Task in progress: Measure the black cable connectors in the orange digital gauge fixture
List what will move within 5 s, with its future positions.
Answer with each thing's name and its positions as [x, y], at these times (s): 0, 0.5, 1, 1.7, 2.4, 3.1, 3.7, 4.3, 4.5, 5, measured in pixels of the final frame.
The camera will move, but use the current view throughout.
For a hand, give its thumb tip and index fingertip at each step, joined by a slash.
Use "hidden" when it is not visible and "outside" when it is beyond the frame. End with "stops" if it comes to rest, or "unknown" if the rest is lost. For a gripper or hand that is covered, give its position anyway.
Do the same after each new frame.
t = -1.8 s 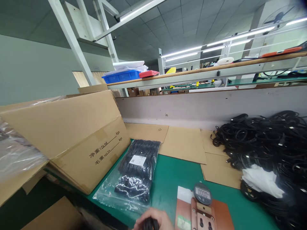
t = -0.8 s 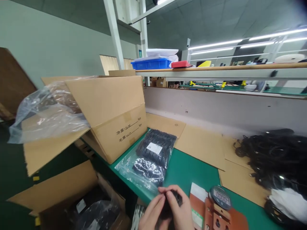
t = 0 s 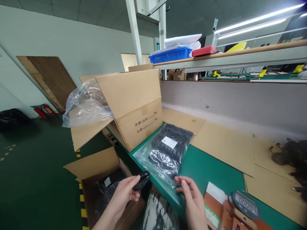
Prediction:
coiled black cable: [141, 181] [138, 169] [136, 164] [137, 165] [144, 158] hidden hidden hidden hidden hidden
left hand: [142, 175]/[143, 178] [139, 163]/[139, 168] [140, 162]/[139, 157] [142, 162]/[140, 160] [146, 160]/[143, 152] [145, 157]/[146, 147] [144, 157]/[146, 149] [141, 163]/[143, 155] [138, 163]/[140, 155] [169, 144]/[162, 135]
right hand: [183, 180]/[178, 179] [181, 180]/[177, 182] [181, 181]/[176, 183] [180, 182]/[175, 183] [179, 182]/[174, 184] [178, 182]/[173, 184] [178, 183]/[173, 185] [178, 182]/[173, 184] [177, 181]/[173, 184] [170, 187]/[168, 183]

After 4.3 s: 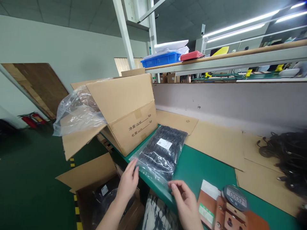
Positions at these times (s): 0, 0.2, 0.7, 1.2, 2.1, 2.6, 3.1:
left hand: [138, 167]/[139, 159] [134, 167]/[136, 159] [164, 146]/[157, 137] [173, 153]/[168, 143] [139, 179]/[138, 173] [135, 155]/[134, 162] [134, 153]/[132, 161]
right hand: [173, 182]/[170, 185] [173, 182]/[169, 185] [167, 188]/[164, 184] [169, 191]/[166, 187] [170, 185]/[170, 184] [173, 185]/[173, 189] [163, 178]/[167, 189]

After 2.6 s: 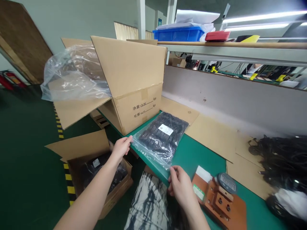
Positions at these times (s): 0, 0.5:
right hand: [170, 167]/[169, 170] [163, 160]/[165, 170]

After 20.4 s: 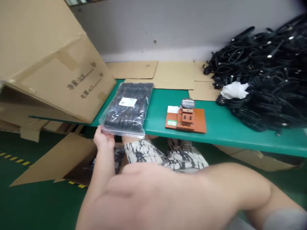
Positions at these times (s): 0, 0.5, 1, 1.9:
clear plastic bag of black cables with white label: [128, 109] [134, 109] [129, 110] [128, 126]
left hand: [102, 125]/[105, 124] [103, 127]/[104, 129] [97, 126]/[102, 129] [107, 151]/[110, 156]

